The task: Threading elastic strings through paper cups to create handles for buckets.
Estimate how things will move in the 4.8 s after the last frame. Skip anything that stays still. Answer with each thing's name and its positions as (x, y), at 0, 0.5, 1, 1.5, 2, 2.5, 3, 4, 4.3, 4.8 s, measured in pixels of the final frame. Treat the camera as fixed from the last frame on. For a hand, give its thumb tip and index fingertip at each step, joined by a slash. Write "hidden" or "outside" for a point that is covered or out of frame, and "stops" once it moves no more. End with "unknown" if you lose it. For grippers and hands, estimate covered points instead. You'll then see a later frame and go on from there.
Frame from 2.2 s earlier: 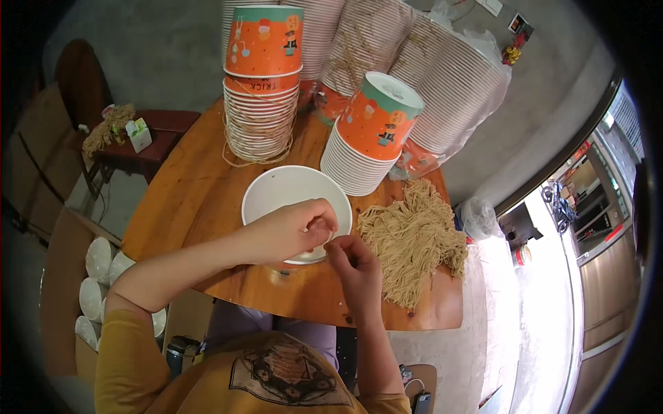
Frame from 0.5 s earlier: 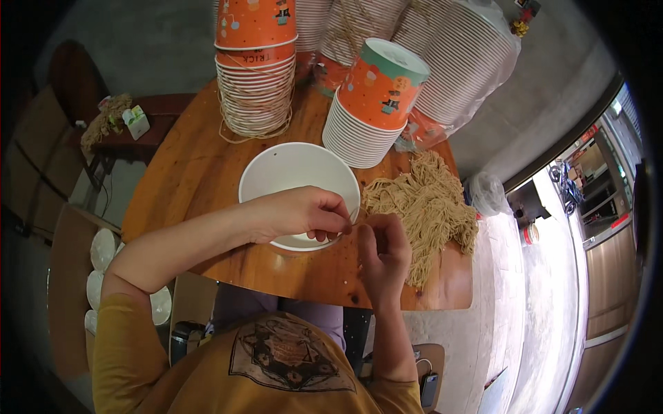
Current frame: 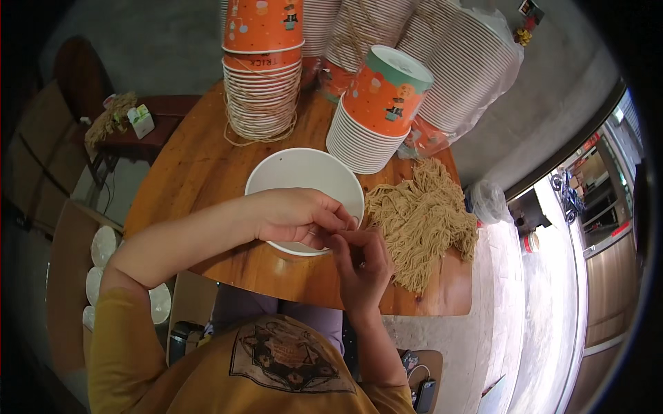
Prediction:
left hand: (344, 225)/(350, 229) (331, 227)/(345, 221) (330, 235)/(347, 219) (333, 232)/(361, 210) (331, 236)/(336, 227) (331, 232)/(332, 223) (335, 233)/(338, 220) (343, 237)/(354, 214) (334, 231)/(338, 224) (347, 241)/(343, 234)
right hand: (335, 239)/(344, 239) (344, 245)/(340, 231) (378, 236)/(377, 223) (346, 236)/(350, 235) (345, 234)/(349, 234) (340, 238)/(350, 236) (346, 236)/(353, 235) (353, 237)/(359, 232) (357, 240)/(363, 237) (363, 242)/(368, 238)

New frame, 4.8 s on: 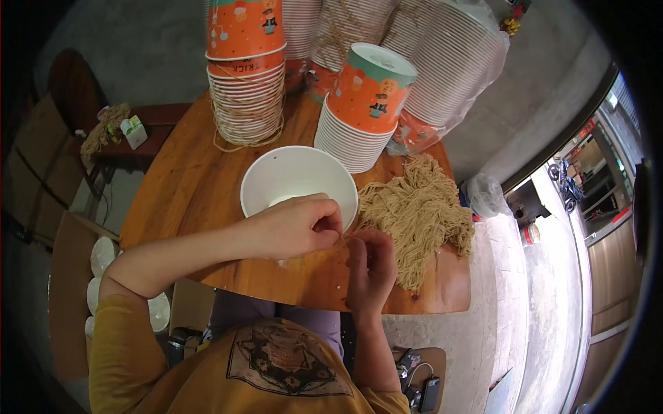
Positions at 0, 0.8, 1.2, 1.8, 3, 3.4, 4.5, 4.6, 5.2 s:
orange and teal paper bucket: (299, 200) (299, 200) (299, 200) (299, 200) (314, 196) (308, 194) (278, 191) stops
tan elastic string: (346, 235) (344, 234) (342, 237) (344, 243) (308, 198) (302, 199) (340, 185) (333, 185) (342, 186)
left hand: (334, 241)/(331, 235) (334, 240)/(330, 234) (328, 232)/(324, 227) (305, 255)/(305, 238) (289, 211)/(285, 210) (272, 226)/(273, 216) (231, 163)/(231, 162) (234, 157)/(234, 157) (309, 260)/(315, 232)
right hand: (352, 242)/(356, 238) (348, 243)/(354, 235) (349, 247)/(355, 242) (366, 266)/(368, 259) (323, 187)/(329, 188) (324, 182)/(329, 181) (389, 186)/(376, 183) (385, 189)/(373, 185) (384, 197)/(379, 179)

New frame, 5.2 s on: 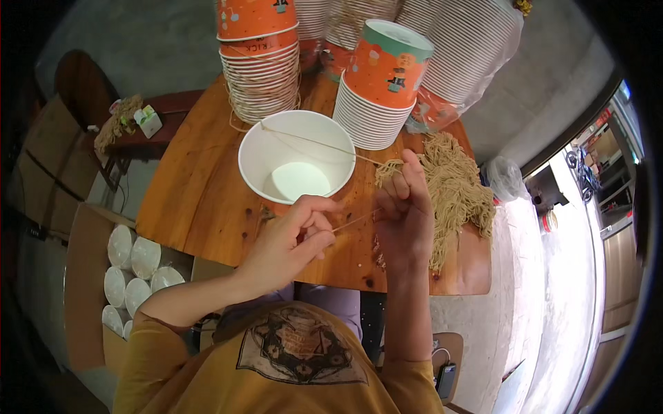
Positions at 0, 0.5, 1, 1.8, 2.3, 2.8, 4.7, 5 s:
orange and teal paper bucket: (297, 162) (297, 162) (298, 164) (296, 161) (294, 165) (309, 180) stops
tan elastic string: (363, 158) (357, 165) (353, 166) (345, 164) (340, 165) (323, 172) (340, 178) (336, 177)
left hand: (330, 235)/(336, 206) (325, 235)/(332, 214) (318, 201)/(328, 179) (316, 198)/(320, 178) (324, 182)/(319, 182) (314, 184)/(318, 175) (349, 195)/(355, 203) (349, 197)/(361, 202)
right hand: (406, 169)/(401, 151) (337, 241)/(339, 215) (346, 218)/(355, 217) (337, 202)/(345, 201) (344, 199)/(350, 193) (322, 192)/(324, 196) (347, 215)/(356, 207) (347, 213)/(354, 211)

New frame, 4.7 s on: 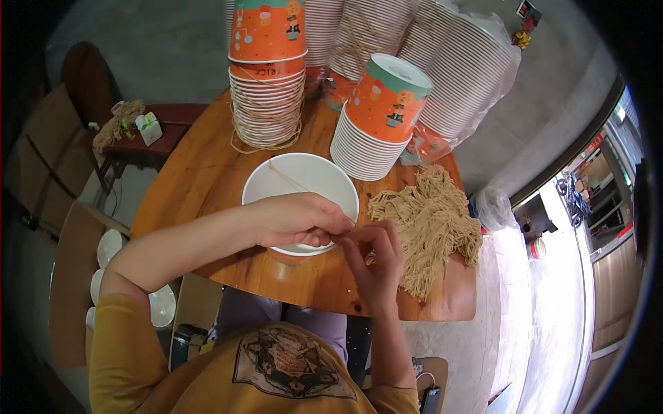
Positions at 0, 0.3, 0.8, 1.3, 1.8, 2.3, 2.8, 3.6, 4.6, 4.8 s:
tan elastic string: (337, 208) (333, 207) (345, 219) (341, 216) (333, 205) (338, 210) (340, 213) (347, 213) stops
left hand: (344, 225)/(349, 232) (344, 227)/(355, 232) (338, 233)/(349, 227) (342, 243)/(350, 228) (340, 239)/(339, 233) (343, 236)/(344, 222) (343, 238)/(348, 211) (343, 235)/(345, 209) (344, 232)/(348, 212) (342, 234)/(346, 215)
right hand: (341, 244)/(350, 237) (342, 241)/(348, 240) (352, 245)/(355, 236) (348, 241)/(354, 240) (350, 245)/(358, 243) (348, 246)/(357, 243) (355, 238)/(358, 232) stops

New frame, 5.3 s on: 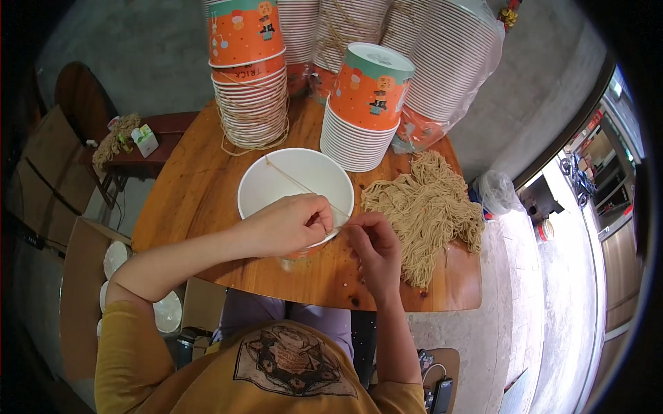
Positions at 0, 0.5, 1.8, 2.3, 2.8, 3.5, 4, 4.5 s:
orange and teal paper bucket: (296, 202) (296, 202) (296, 206) (310, 204) (309, 203) (268, 204) (157, 52) (244, 10)
tan elastic string: (326, 203) (333, 210) (327, 211) (299, 216) (321, 191) (292, 213) hidden hidden
left hand: (323, 229)/(322, 227) (327, 227)/(324, 228) (315, 243)/(310, 233) (267, 235)/(270, 229) (291, 226)/(283, 220) (251, 219)/(255, 213) (62, 142)/(68, 115) (143, 188)/(151, 180)
right hand: (350, 229)/(351, 224) (340, 240)/(346, 229) (358, 241)/(359, 231) (310, 213)/(312, 210) (310, 212)/(315, 211) (305, 222)/(303, 206) (222, 48)/(227, 58) (282, 23)/(278, 33)

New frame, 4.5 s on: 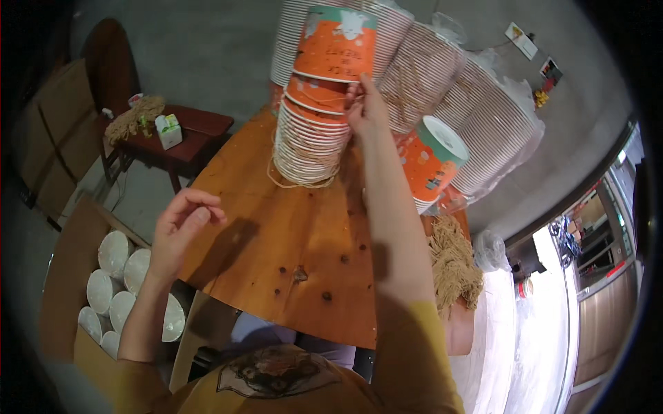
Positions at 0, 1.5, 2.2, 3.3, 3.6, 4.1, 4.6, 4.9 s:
orange and teal paper bucket: (335, 46) (331, 69) stops
orange and teal paper bucket: (432, 158) (404, 241) (351, 252) (352, 258) (352, 258) (347, 259) (342, 268) (341, 268)
tan elastic string: hidden hidden hidden (356, 323) (368, 328) (381, 307) (353, 300) (355, 300)
left hand: (201, 212)/(210, 204) (395, 266)/(399, 240) (359, 306)/(375, 293) (348, 330)/(346, 322) (357, 331)/(361, 325) (358, 281)/(363, 266) (344, 295)/(354, 273) (342, 298)/(356, 279)
right hand: (361, 71)/(355, 80) (452, 271)/(452, 265) (415, 281)/(417, 279) (355, 330)/(363, 313) (368, 331)/(371, 327) (379, 309)/(381, 311) (354, 301)/(363, 302) (354, 304)/(363, 301)

